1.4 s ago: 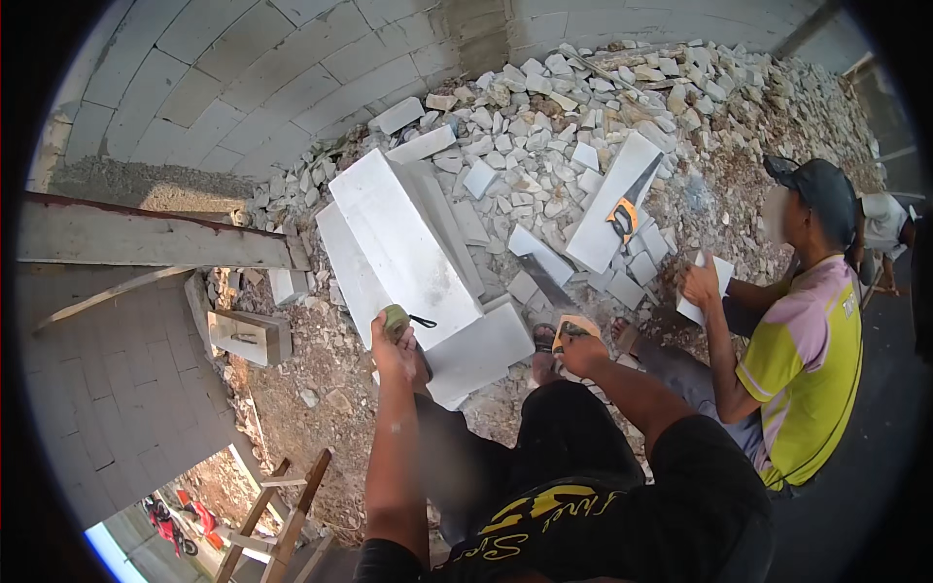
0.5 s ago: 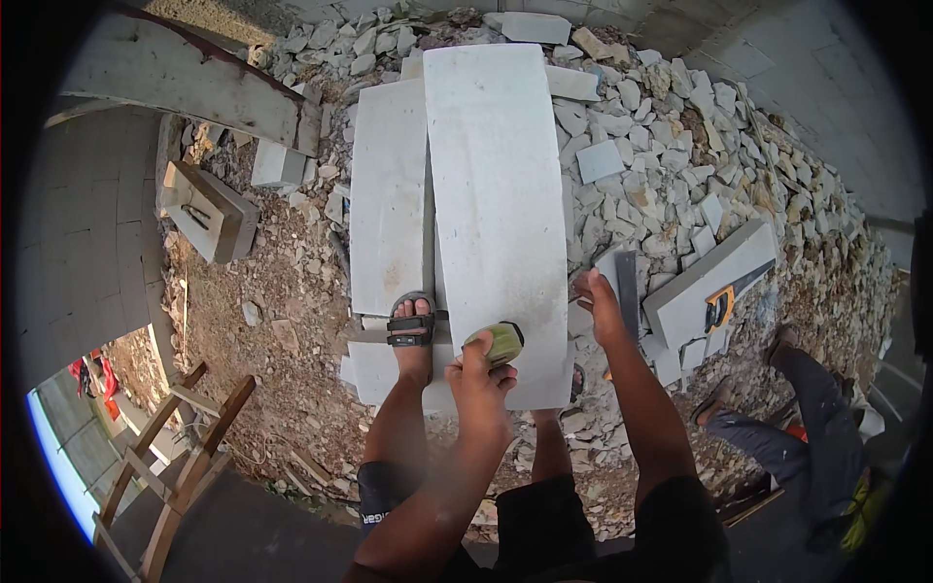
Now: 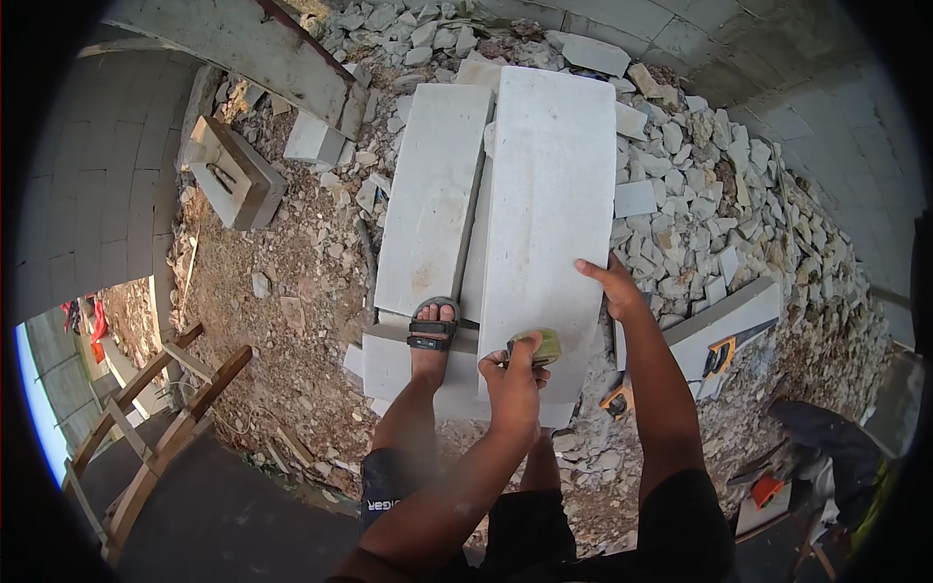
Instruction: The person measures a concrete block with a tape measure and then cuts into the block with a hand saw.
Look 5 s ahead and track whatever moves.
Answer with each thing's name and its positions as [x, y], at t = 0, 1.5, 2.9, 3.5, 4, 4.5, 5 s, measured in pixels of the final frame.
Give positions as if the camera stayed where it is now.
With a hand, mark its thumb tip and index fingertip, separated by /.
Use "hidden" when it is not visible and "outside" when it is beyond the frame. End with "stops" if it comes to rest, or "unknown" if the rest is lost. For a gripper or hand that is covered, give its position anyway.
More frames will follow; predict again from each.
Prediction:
green tape measure: [536, 348] [554, 315] [449, 107] [468, 88] [474, 83] [475, 76] [469, 73]
left hand: [536, 332]/[512, 349] [581, 325]/[530, 286] [473, 98]/[453, 95] [494, 84]/[467, 77] [498, 98]/[472, 66] [498, 73]/[474, 64] [488, 71]/[467, 66]
right hand: [577, 259]/[583, 250] [540, 274]/[529, 256] [609, 113]/[612, 113] [594, 98]/[599, 98] [583, 103]/[594, 90] stops

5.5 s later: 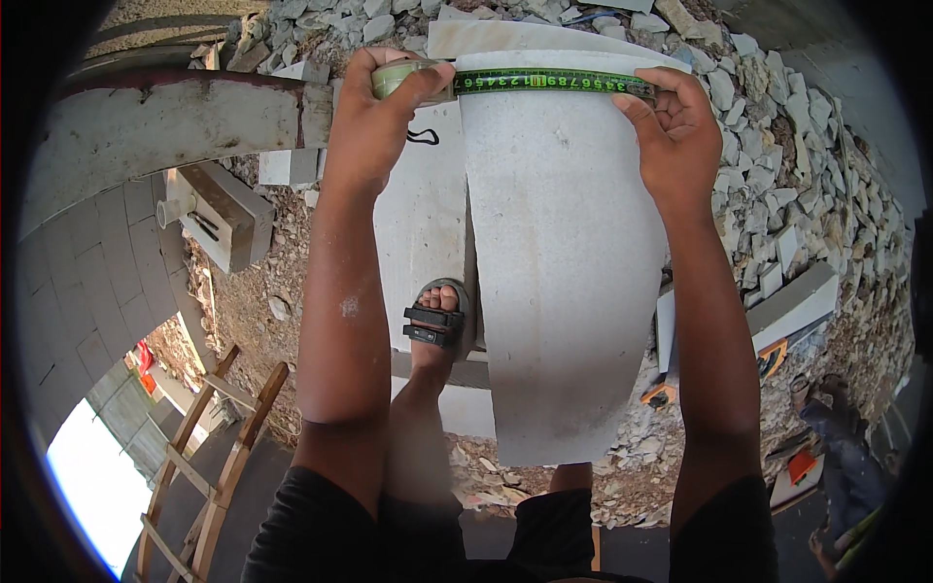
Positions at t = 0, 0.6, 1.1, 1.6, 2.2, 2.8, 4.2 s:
green tape measure: [408, 80] [427, 87] [420, 81] [412, 52] [405, 64] [406, 49] [419, 150]
left hand: [440, 72]/[409, 62] [432, 81]/[448, 68] [427, 61]/[444, 59] [432, 41]/[425, 39] [456, 50]/[407, 39] [466, 49]/[385, 30] [476, 154]/[410, 123]
right hand: [620, 95]/[637, 70] [620, 97]/[638, 72] [621, 92]/[634, 62] [640, 86]/[636, 52] [653, 70]/[651, 53] [638, 62]/[634, 54] [631, 153]/[624, 142]

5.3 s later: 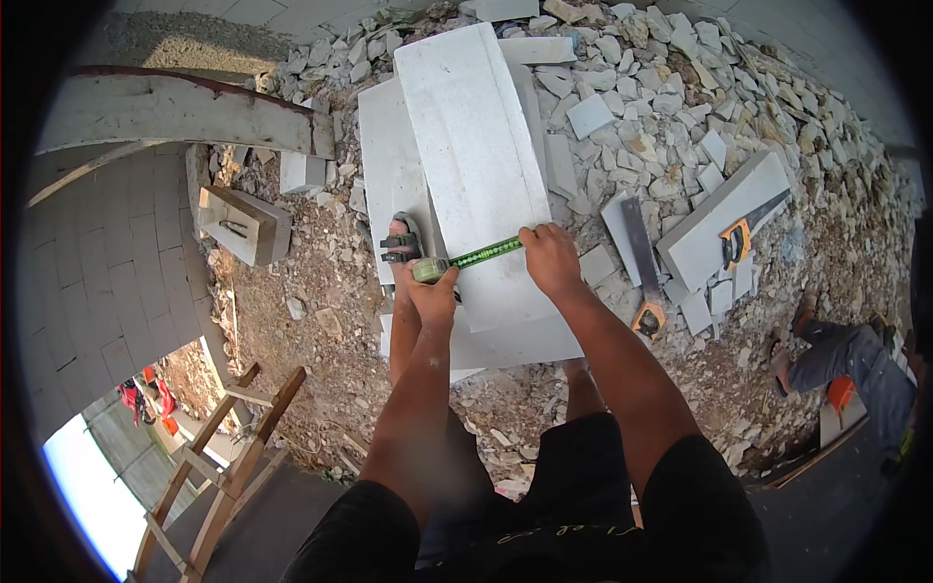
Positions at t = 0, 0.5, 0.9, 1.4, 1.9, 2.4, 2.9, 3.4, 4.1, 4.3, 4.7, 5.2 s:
green tape measure: [429, 270] [463, 351] [518, 389] [597, 337] [646, 360] [639, 358] [695, 270] [702, 264] stops
large white concrete block: [475, 172] [475, 172] [475, 172] [475, 172] [475, 172] [475, 172] [475, 172] [475, 172] [458, 188] [461, 186] [479, 186] [499, 187]
left hand: [454, 265]/[421, 252] [485, 349]/[457, 336] [535, 385]/[511, 375] [591, 342]/[573, 324] [618, 359]/[603, 337] [624, 355]/[599, 358] [435, 201]/[407, 194] [466, 205]/[452, 181] [423, 106]/[413, 124] [422, 107]/[417, 122] [454, 108]/[447, 122] [497, 137]/[469, 111]
right hand: [532, 241]/[528, 238] [550, 341]/[549, 337] [603, 390]/[605, 379] [651, 370]/[662, 358] [683, 398]/[678, 399] [636, 356]/[618, 352] [676, 268]/[697, 267] [636, 312]/[656, 307] [516, 295]/[548, 266] [557, 280]/[551, 276] [595, 288]/[568, 283] [606, 287]/[596, 292]

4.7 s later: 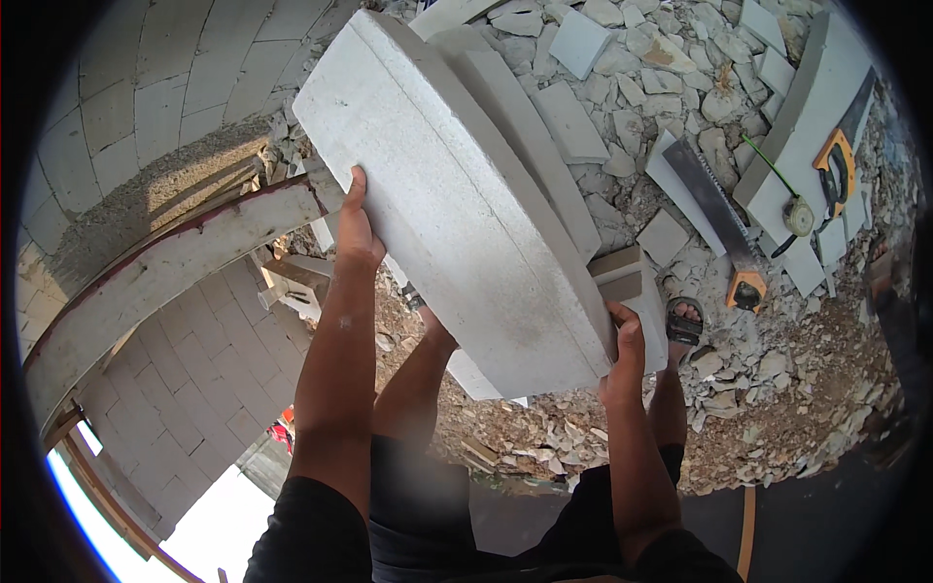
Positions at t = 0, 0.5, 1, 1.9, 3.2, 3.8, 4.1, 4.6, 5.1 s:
hand saw with orange handle: [725, 223] [725, 223] [728, 218] [600, 139] [399, 89] [404, 85] [395, 93] [395, 91] [389, 89]
large white concrete block: [455, 216] [476, 213] [475, 182] stops
left hand: [358, 159]/[382, 161] [411, 176]/[367, 159] [419, 189]/[387, 165] [452, 187]/[416, 159] [464, 193]/[432, 166] unknown
right hand: [632, 321]/[610, 300] [674, 280]/[666, 282] [727, 312]/[739, 289] [595, 359]/[624, 354] [409, 219]/[455, 235] [408, 210]/[453, 225] [401, 217]/[446, 237] [399, 220]/[447, 243] [383, 217]/[439, 229]

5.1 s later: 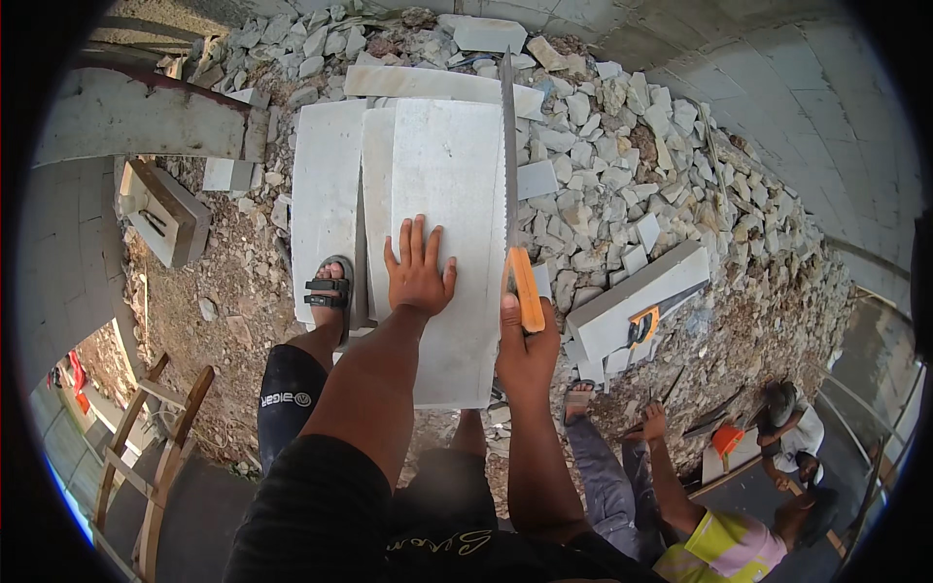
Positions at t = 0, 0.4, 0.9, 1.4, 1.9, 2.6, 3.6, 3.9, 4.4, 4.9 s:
hand saw with orange handle: [512, 204] [514, 172] [507, 133] [510, 164] [516, 151] [525, 80] [516, 94] [513, 104] [519, 101] [525, 103]
left hand: [449, 257]/[433, 223] [452, 256]/[438, 222] [448, 257]/[433, 222] [450, 139]/[433, 103] [448, 144]/[429, 106] unknown
right hand: [507, 292]/[511, 305] [507, 245]/[513, 263] [511, 181]/[541, 185] [515, 260]/[542, 229] [516, 239]/[547, 197] [532, 131]/[551, 111] [523, 156]/[543, 153] [537, 168]/[557, 163] [533, 155]/[551, 152] [534, 152]/[552, 149]

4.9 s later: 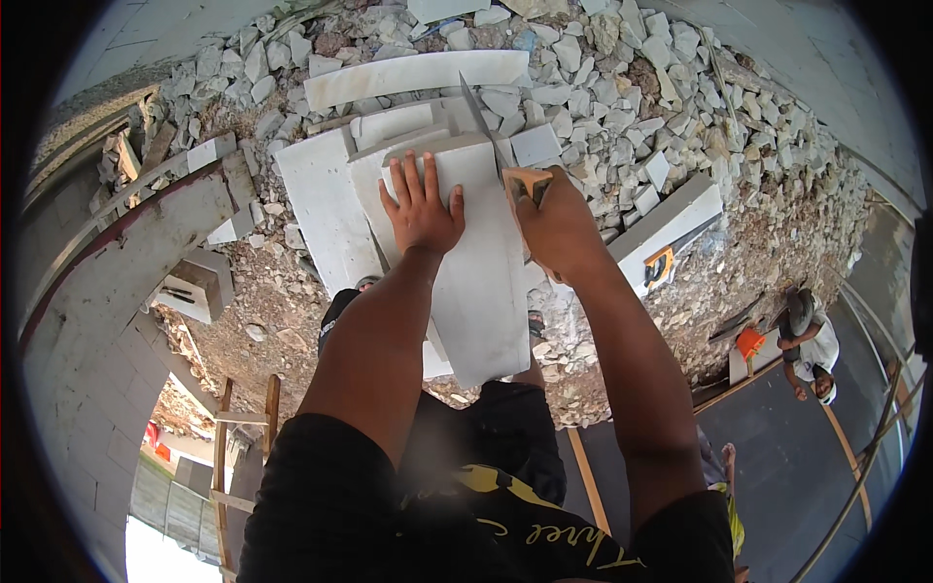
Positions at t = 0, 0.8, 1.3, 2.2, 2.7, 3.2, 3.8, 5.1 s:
hand saw with orange handle: [499, 153] [512, 268] [512, 274] [520, 280] [520, 292] [501, 266] [510, 200] [491, 209]
left hand: [450, 189]/[419, 153] [427, 189]/[395, 155] stops
right hand: [520, 219]/[537, 201] [538, 346]/[554, 323] [540, 340]/[554, 320] [550, 360]/[560, 330] [561, 355]/[564, 331] [553, 332]/[552, 313] [518, 241]/[522, 231] [508, 258]/[517, 256]

